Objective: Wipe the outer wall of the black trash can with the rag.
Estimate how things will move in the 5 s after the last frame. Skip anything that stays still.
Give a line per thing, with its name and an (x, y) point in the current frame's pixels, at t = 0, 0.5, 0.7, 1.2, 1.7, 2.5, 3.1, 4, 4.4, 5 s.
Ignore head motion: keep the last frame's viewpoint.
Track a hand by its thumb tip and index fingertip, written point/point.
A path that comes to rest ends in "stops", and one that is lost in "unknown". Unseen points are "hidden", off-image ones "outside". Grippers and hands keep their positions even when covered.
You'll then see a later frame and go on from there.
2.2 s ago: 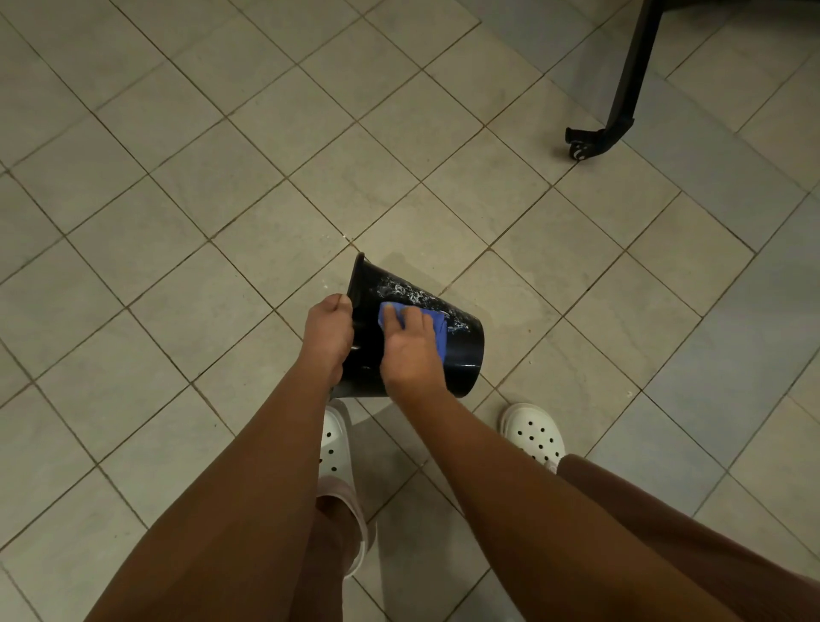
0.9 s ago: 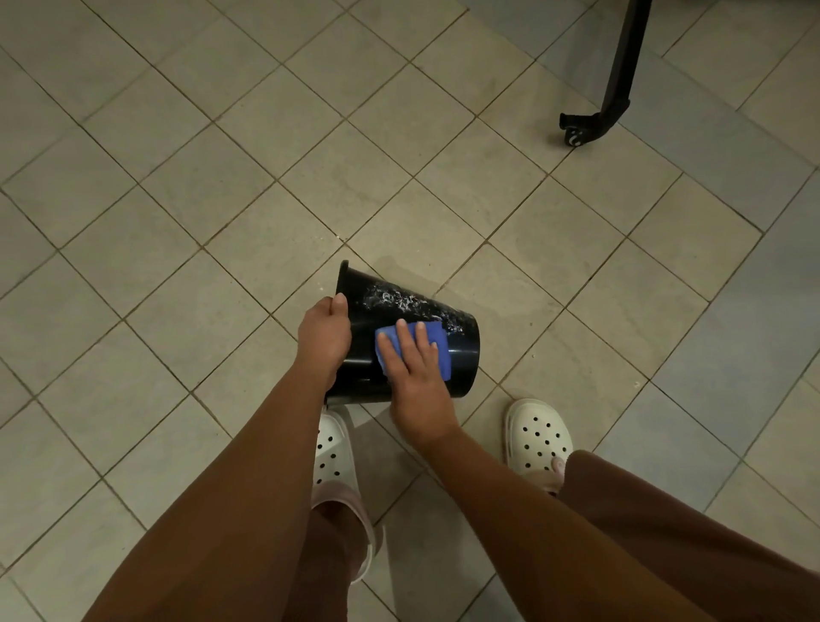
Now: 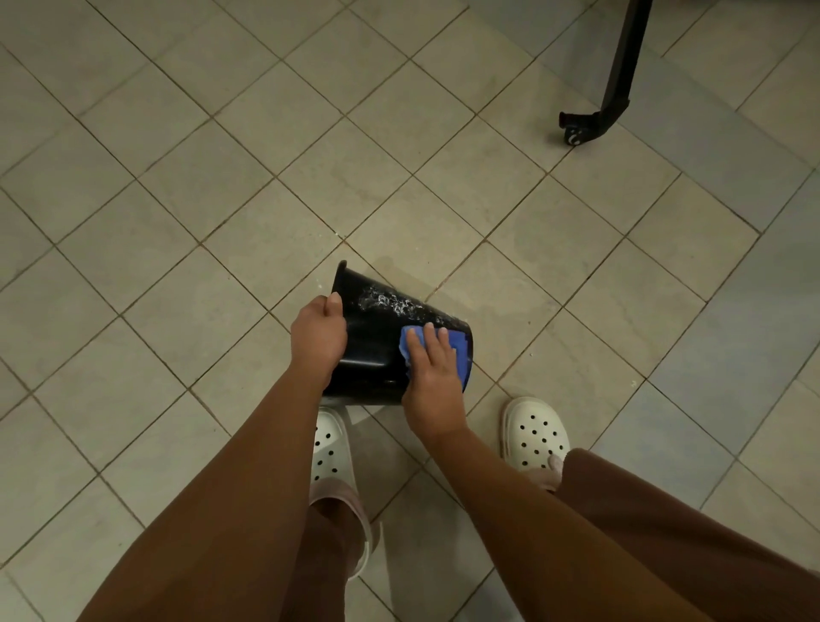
blue rag: (436, 351) (439, 351) (460, 332) (461, 329) (466, 338) (452, 348) (457, 333) (458, 328) (450, 360) (424, 347)
right hand: (412, 372)/(418, 323) (413, 371)/(422, 324) (444, 348)/(448, 304) (444, 345)/(449, 306) (451, 356)/(464, 321) (429, 366)/(436, 318) (453, 350)/(452, 312) (444, 343)/(453, 312) (431, 387)/(433, 341) (407, 385)/(398, 343)

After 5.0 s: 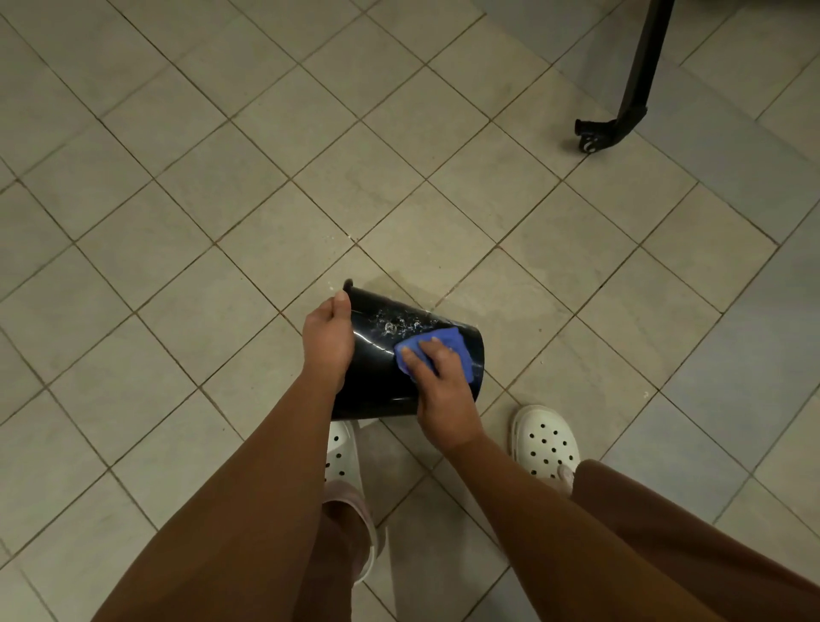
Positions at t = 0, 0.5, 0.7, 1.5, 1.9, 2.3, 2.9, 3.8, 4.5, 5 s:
blue rag: (436, 353) (417, 346) (424, 334) (415, 335) (416, 339) (426, 336) (405, 355) (398, 346) (402, 332) (410, 322)
left hand: (340, 292)/(358, 300) (338, 294)/(361, 304) (335, 292)/(358, 303) (340, 292)/(364, 305) (342, 293)/(367, 308) (341, 293)/(365, 305) (349, 296)/(371, 311) (347, 297)/(372, 308) stops
right hand: (417, 390)/(410, 348) (399, 391)/(390, 339) (409, 365)/(404, 318) (398, 373)/(390, 325) (397, 375)/(391, 321) (400, 372)/(404, 317) (388, 401)/(370, 351) (380, 397)/(365, 344) (390, 377)/(369, 328) (385, 344)/(382, 290)

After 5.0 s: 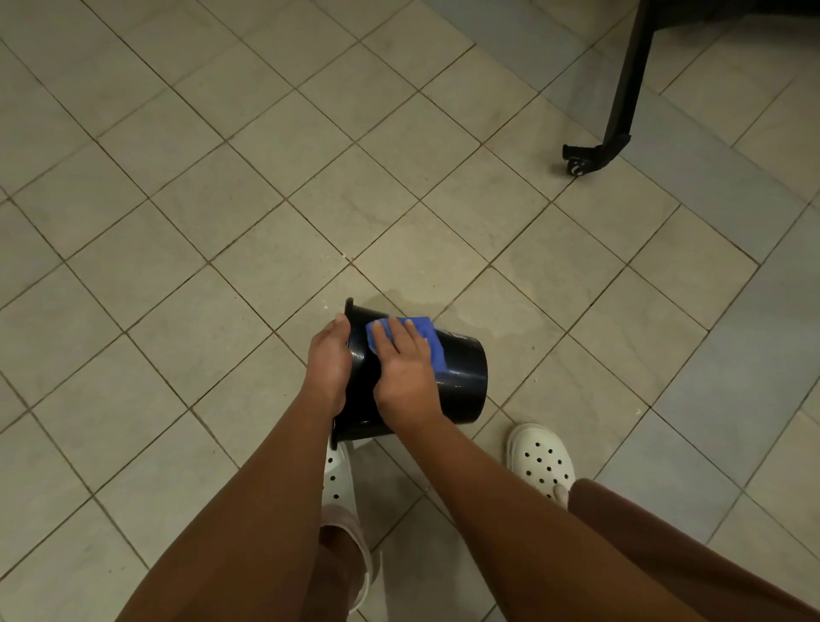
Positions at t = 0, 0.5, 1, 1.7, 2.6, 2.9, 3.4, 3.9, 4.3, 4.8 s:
blue rag: (406, 342) (404, 345) (461, 387) (466, 356) (467, 354) (470, 368) (467, 351) (465, 386) (468, 372) (469, 366)
left hand: (343, 318)/(372, 325) (339, 286)/(374, 319) (351, 300)/(367, 329) (342, 308)/(363, 323) (342, 317)/(363, 328) (345, 315)/(359, 323) (351, 312)/(360, 326) (333, 310)/(348, 333) stops
right hand: (381, 365)/(379, 311) (391, 374)/(384, 330) (441, 433)/(448, 373) (458, 384)/(458, 341) (454, 379)/(457, 337) (446, 382)/(459, 347) (468, 361)/(474, 331) (448, 415)/(450, 379) (456, 402)/(461, 359) (457, 388)/(466, 351)

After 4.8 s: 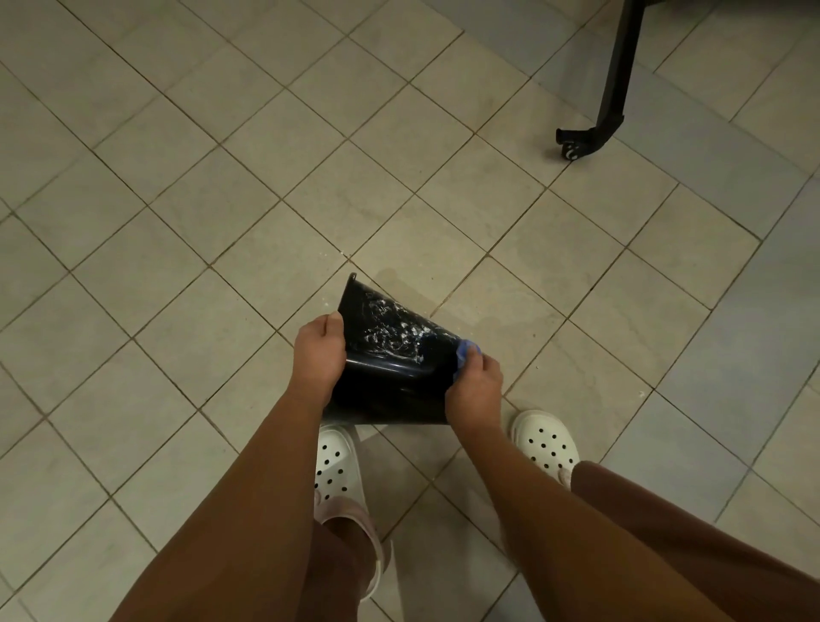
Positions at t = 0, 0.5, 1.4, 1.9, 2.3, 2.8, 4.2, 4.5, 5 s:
blue rag: (469, 355) (469, 355) (482, 369) (470, 360) (469, 376) (461, 377) (455, 358) (449, 344) (455, 347)
left hand: (332, 312)/(349, 333) (334, 313)/(347, 339) (340, 312)/(355, 332) (340, 313)/(352, 334) (341, 313)/(357, 333) (345, 313)/(356, 334) stops
right hand: (458, 378)/(465, 341) (462, 381)/(468, 341) (468, 390)/(475, 357) (457, 377)/(455, 344) (458, 418)/(457, 371) (447, 423)/(445, 372) (434, 377)/(444, 328) (430, 359)/(428, 314) (436, 350)/(438, 312)

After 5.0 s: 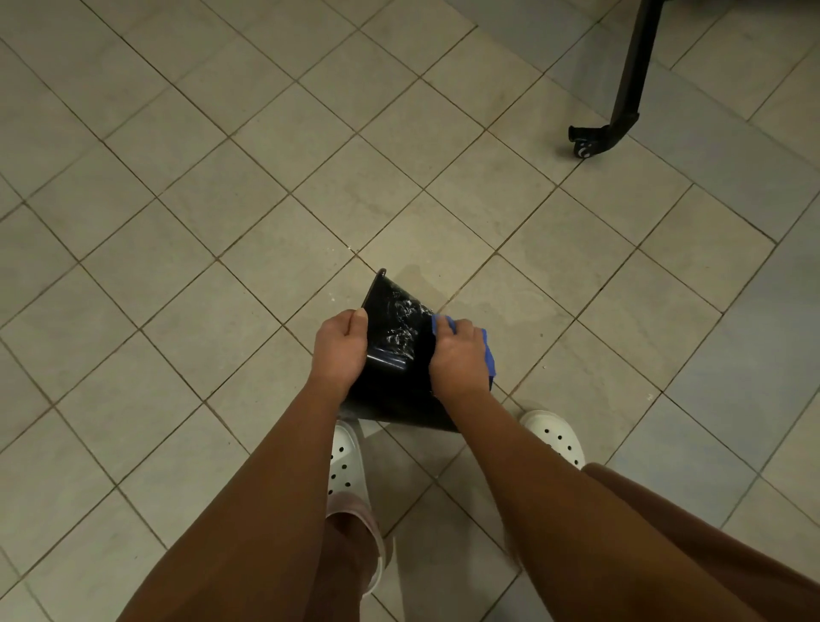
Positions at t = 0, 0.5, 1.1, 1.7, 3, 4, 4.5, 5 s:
blue rag: (463, 345) (467, 348) (463, 368) (432, 350) (443, 360) (410, 342) (419, 351) (422, 363)
left hand: (358, 307)/(367, 331) (360, 306)/(367, 332) (361, 305)/(375, 324) (361, 309)/(373, 330) (363, 313)/(380, 324) (364, 320)/(379, 335) (372, 315)/(389, 324) (362, 311)/(386, 326)
right hand: (442, 348)/(446, 309) (445, 355)/(450, 316) (435, 393)/(441, 356) (413, 390)/(402, 338) (424, 393)/(422, 343) (387, 387)/(382, 328) (398, 384)/(393, 331) (396, 397)/(390, 358)

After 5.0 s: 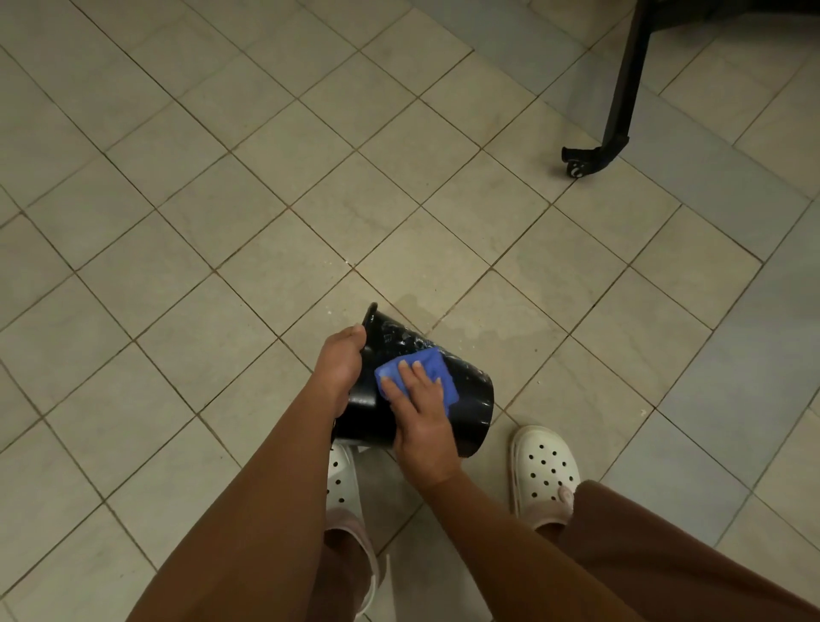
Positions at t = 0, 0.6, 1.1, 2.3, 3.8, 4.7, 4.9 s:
blue rag: (418, 378) (411, 369) (409, 355) (414, 339) (409, 325) (418, 330) (417, 359)
left hand: (359, 326)/(382, 341) (362, 334)/(380, 347) (361, 339)/(376, 348) stops
right hand: (392, 412)/(386, 373) (389, 409)/(379, 354) (385, 374)/(380, 324) (396, 346)/(390, 311) (408, 336)/(399, 301) (417, 348)/(412, 316) (397, 384)/(393, 358)

